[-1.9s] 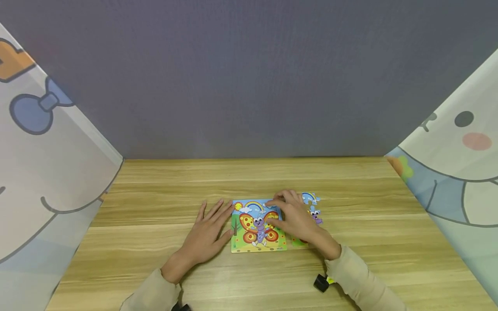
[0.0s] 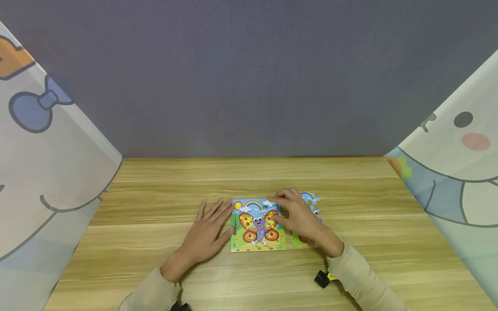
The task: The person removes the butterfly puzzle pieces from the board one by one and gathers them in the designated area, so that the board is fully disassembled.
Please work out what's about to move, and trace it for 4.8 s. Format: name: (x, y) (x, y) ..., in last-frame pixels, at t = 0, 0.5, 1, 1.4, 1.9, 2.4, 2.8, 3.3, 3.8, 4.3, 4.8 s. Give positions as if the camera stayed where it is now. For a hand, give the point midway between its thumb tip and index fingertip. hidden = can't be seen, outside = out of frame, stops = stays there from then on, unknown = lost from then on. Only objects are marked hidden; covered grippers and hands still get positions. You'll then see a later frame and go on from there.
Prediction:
puzzle piece with cloud and wing tip: (270, 206) (271, 205) (276, 203) (291, 198) (309, 196) (318, 195) (324, 195) (327, 199) stops
right hand: (269, 212) (271, 210) (277, 205) (293, 201) (313, 198) (322, 196) (329, 197) (331, 200) (331, 200) (331, 200) (325, 193)

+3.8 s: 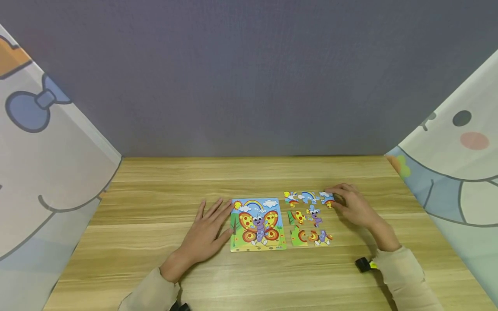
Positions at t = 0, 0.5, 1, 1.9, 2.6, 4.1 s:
right hand: (331, 200) (331, 199) (325, 193) (301, 200) (279, 220) (273, 229)

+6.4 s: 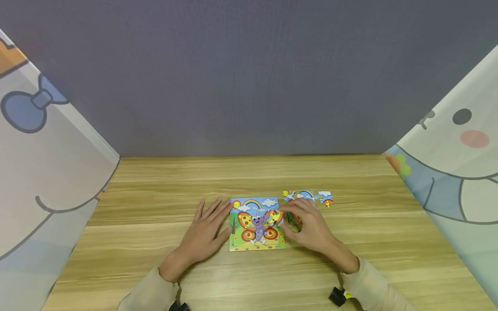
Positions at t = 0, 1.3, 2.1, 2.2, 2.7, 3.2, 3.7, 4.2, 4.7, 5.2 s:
puzzle piece with yellow spotted wing: (274, 217) (310, 219) (329, 215) stops
right hand: (281, 222) (317, 226) (339, 221) (341, 221) (343, 220) (342, 219) (342, 219) (334, 218) (317, 214) (296, 214)

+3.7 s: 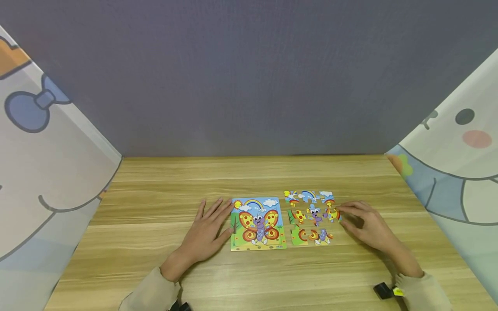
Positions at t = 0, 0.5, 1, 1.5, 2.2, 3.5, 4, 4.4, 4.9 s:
right hand: (343, 219) (335, 218) (318, 214) (297, 214) (274, 226) (269, 240) (269, 240) (271, 241) (275, 236)

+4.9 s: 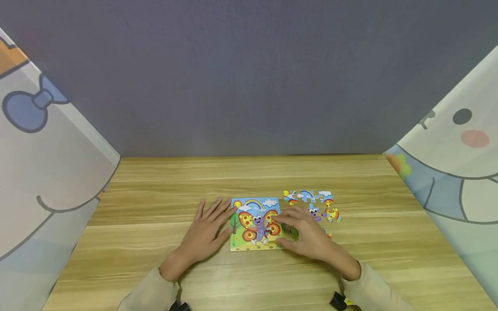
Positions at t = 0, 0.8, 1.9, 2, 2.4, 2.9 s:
puzzle piece with orange wing and grass: (274, 231) (298, 226) (337, 232) stops
right hand: (274, 236) (301, 231) (343, 237) (345, 239) stops

